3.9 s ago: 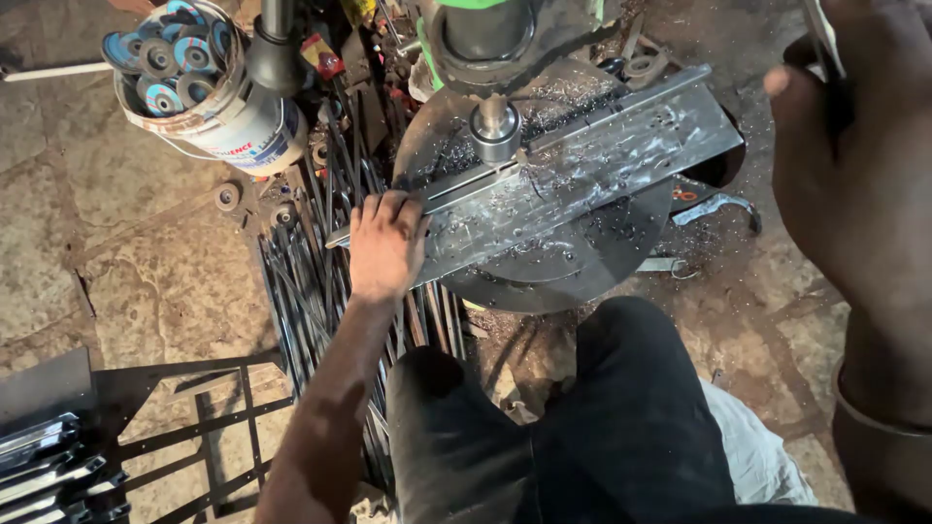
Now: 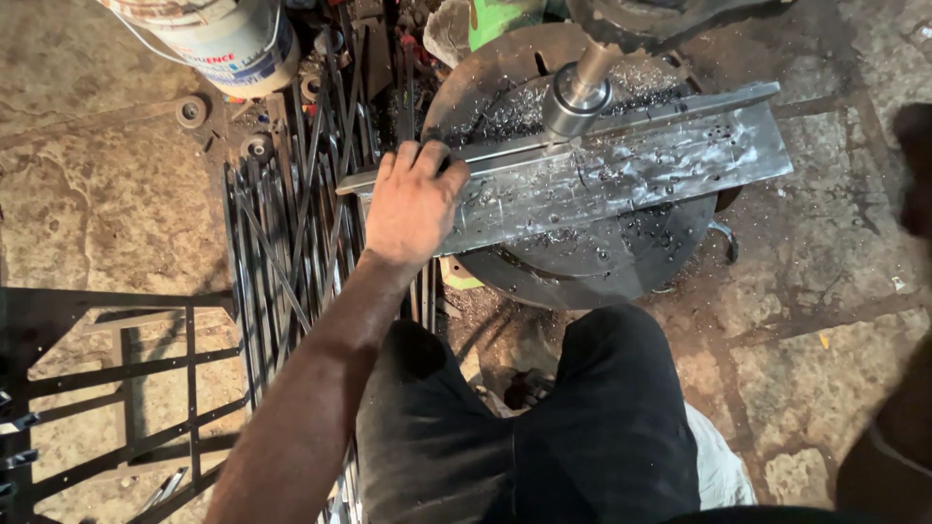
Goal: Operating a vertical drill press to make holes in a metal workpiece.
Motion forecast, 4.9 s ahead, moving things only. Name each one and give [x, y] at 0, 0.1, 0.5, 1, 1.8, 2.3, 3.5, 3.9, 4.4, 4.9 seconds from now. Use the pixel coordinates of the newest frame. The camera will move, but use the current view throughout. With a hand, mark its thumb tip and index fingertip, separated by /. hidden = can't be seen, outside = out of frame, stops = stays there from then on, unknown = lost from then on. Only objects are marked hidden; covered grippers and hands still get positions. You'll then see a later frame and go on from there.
narrow flat metal strip: [481, 164] [478, 162] [479, 164] [478, 171] [486, 168] [490, 168] [493, 162] [522, 154] [551, 144] [541, 156]
drill press feed lever with black knob: hidden [924, 96] [910, 88] [895, 90] [779, 24] [765, 24] outside outside outside outside
left hand: [448, 189]/[457, 173] [447, 186]/[457, 172] [464, 183]/[461, 147] [483, 184]/[468, 117] [492, 177]/[470, 115] [497, 178]/[474, 117] [456, 198]/[434, 168] [489, 181]/[480, 163] [510, 169]/[491, 151] [491, 179]/[479, 159]

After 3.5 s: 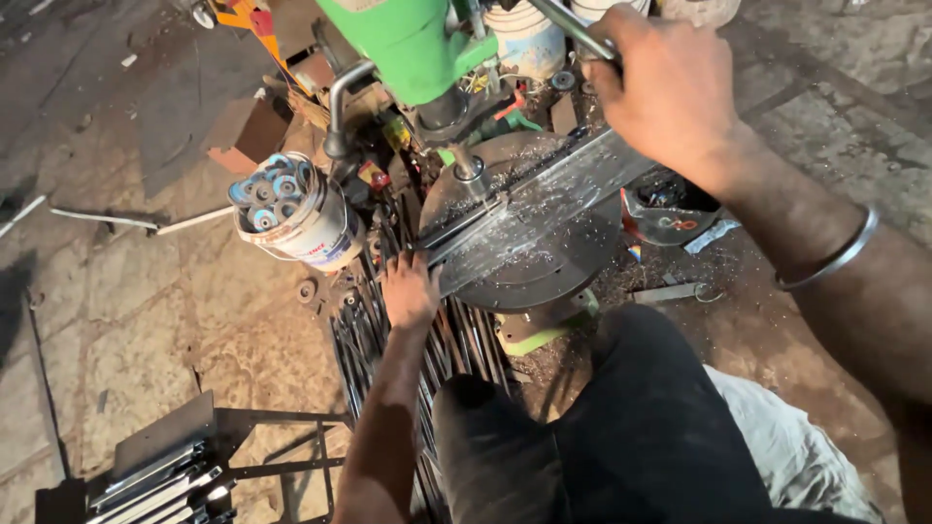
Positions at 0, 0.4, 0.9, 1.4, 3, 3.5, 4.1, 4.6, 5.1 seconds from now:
narrow flat metal strip: [456, 234] [471, 222] [487, 208] [483, 218] [479, 221] stops
drill press feed lever with black knob: [585, 38] [587, 36] [596, 49] [598, 56] hidden hidden [574, 77] [690, 89] [648, 93]
left hand: [437, 265]/[419, 251] [454, 246]/[446, 238] [464, 233]/[449, 226] [453, 244]/[441, 234] [451, 259]/[451, 246] [450, 267]/[451, 250] stops
right hand: [595, 64]/[606, 43] [592, 72]/[608, 41] [586, 77]/[605, 44] [583, 86]/[604, 42] unknown

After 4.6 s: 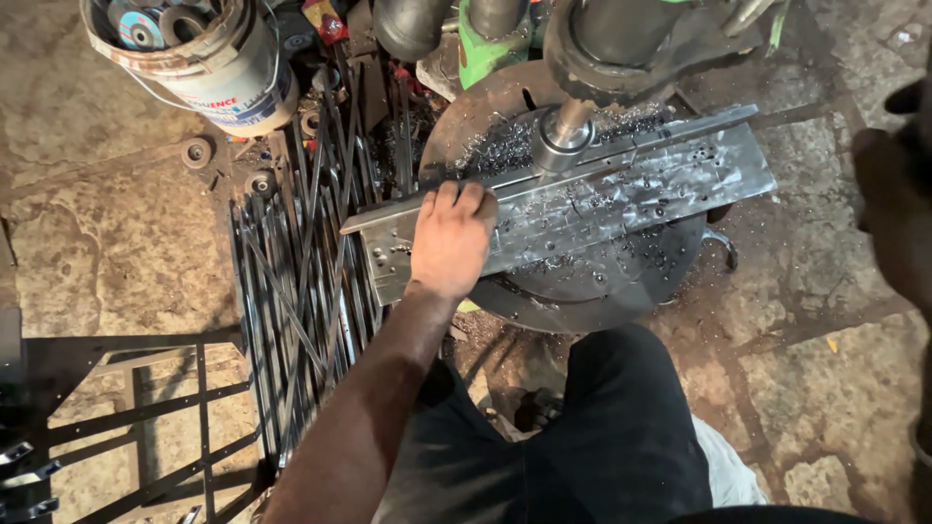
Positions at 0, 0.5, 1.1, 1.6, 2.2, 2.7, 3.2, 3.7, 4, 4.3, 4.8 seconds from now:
narrow flat metal strip: [536, 179] [537, 181] [535, 178] [533, 176] [536, 175] [536, 174] [535, 175] [531, 175] [531, 174] [527, 177] [515, 181]
drill press feed lever with black knob: [917, 109] [906, 105] [892, 102] [886, 96] [827, 83] [718, 28] [724, 31] [699, 33] [696, 29] [685, 16] outside
left hand: [481, 224]/[485, 199] [482, 223]/[487, 198] [481, 222]/[483, 196] [478, 219]/[482, 193] [479, 216]/[485, 189] [481, 218]/[483, 190] [486, 215]/[486, 187] [477, 215]/[482, 186] [475, 213]/[480, 185] [471, 215]/[478, 184] [491, 207]/[473, 183]
right hand: [864, 144]/[894, 127] [847, 141]/[873, 126] [841, 135]/[853, 124] [835, 138]/[828, 170] [795, 122]/[808, 100] [692, 21]/[714, 3] [664, 70]/[682, 56] [691, 32]/[712, 19] [668, 2]/outside outside outside

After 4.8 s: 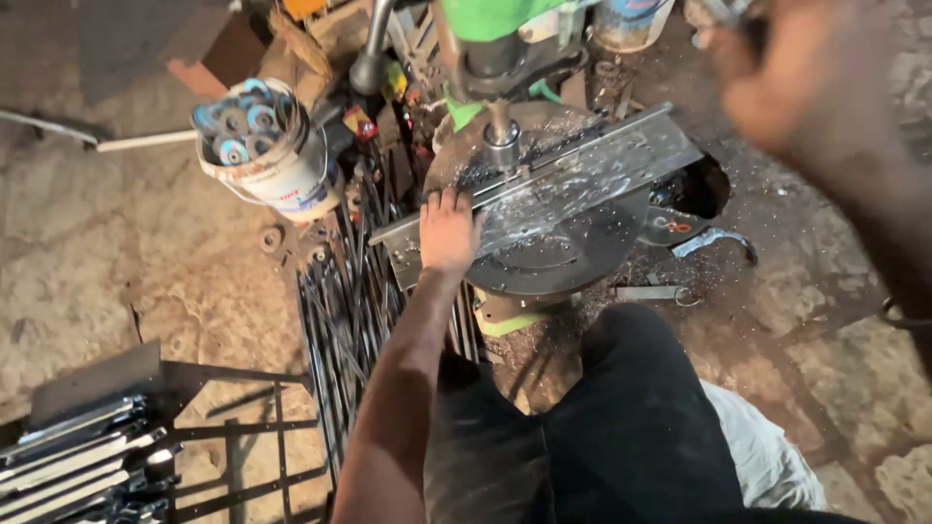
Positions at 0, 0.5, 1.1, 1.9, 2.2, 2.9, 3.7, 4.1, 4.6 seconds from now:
narrow flat metal strip: [498, 189] [499, 186] [454, 242] [475, 280] [476, 236] [477, 207] [479, 204] [481, 201] [486, 210]
drill press feed lever with black knob: [735, 20] [719, 7] [766, 46] [772, 41] [771, 31] [775, 44] [769, 71] [768, 70] [742, 75]
left hand: [481, 212]/[466, 197] [458, 215]/[452, 194] [423, 287]/[420, 274] [519, 305]/[512, 287] [545, 225]/[535, 219] [460, 232]/[447, 213] [459, 229]/[454, 215] [457, 227]/[454, 217] [459, 233]/[450, 222]
right hand: [712, 46]/[748, 32] [723, 49]/[740, 19] [744, 62]/[772, 29] [764, 62]/[765, 46] [769, 65]/[783, 32] [764, 65]/[783, 28] [753, 93]/[765, 72] [750, 101]/[771, 88] [723, 106]/[752, 80]

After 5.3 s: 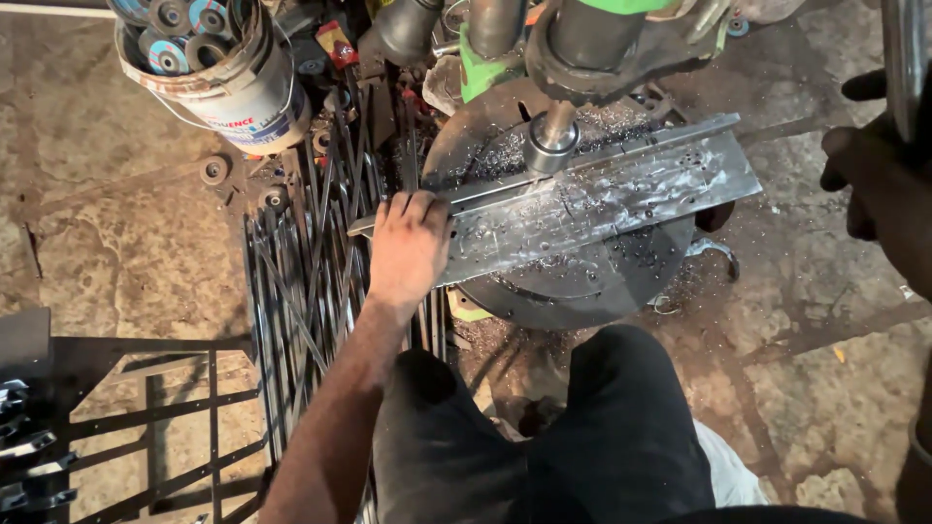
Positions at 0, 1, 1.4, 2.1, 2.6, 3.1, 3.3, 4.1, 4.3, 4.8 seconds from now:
narrow flat metal strip: [478, 198] [470, 199] [463, 208] [467, 197] [472, 194] [475, 199] [479, 199] [496, 215] [486, 234] [431, 323]
drill press feed lever with black knob: [904, 80] [866, 85] [858, 124] [740, 35] [718, 45] [677, 46] [667, 37] [912, 86] outside [835, 63]
left hand: [450, 221]/[442, 209] [446, 222]/[440, 211] [460, 222]/[438, 167] [464, 209]/[441, 155] [468, 205]/[444, 152] [471, 208]/[448, 157] [472, 210]/[450, 161] [459, 251]/[443, 227] [441, 278]/[427, 262] [400, 388]/[416, 393]
right hand: [840, 139]/[861, 102] [807, 131]/[818, 137] [813, 142]/[804, 170] [669, 41]/[692, 21] [651, 50]/[669, 35] [662, 18]/[675, 6] [672, 17]/[685, 7] [873, 127]/outside [888, 152]/outside [806, 127]/[837, 99]

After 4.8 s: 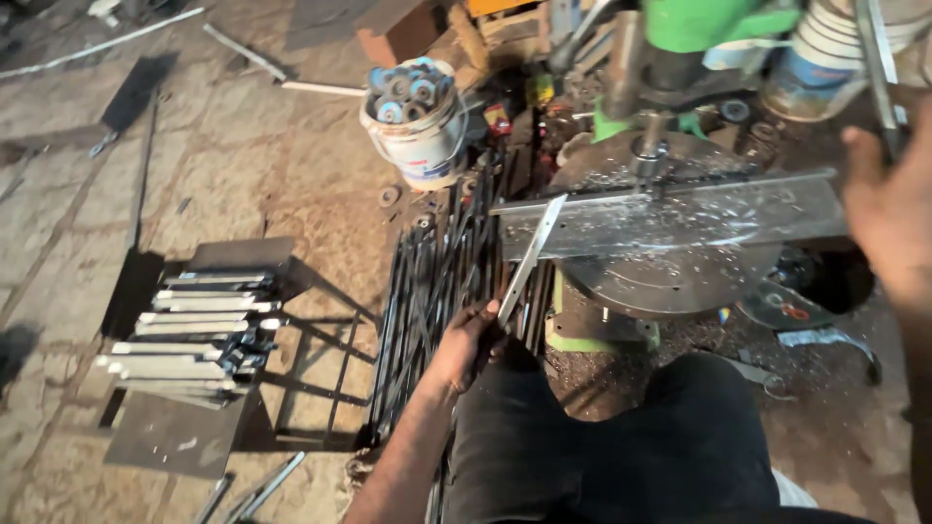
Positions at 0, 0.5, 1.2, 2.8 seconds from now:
narrow flat metal strip: [530, 262] [558, 255] [585, 201] [585, 199]
drill press feed lever with black knob: [883, 95] [888, 114] [884, 118] outside
left hand: [493, 303]/[502, 315] [515, 292]/[508, 277] [547, 209]/[554, 196] [545, 210]/[551, 199]
right hand: [859, 141]/[888, 123] [856, 154]/[930, 133] [859, 154]/[905, 141] outside

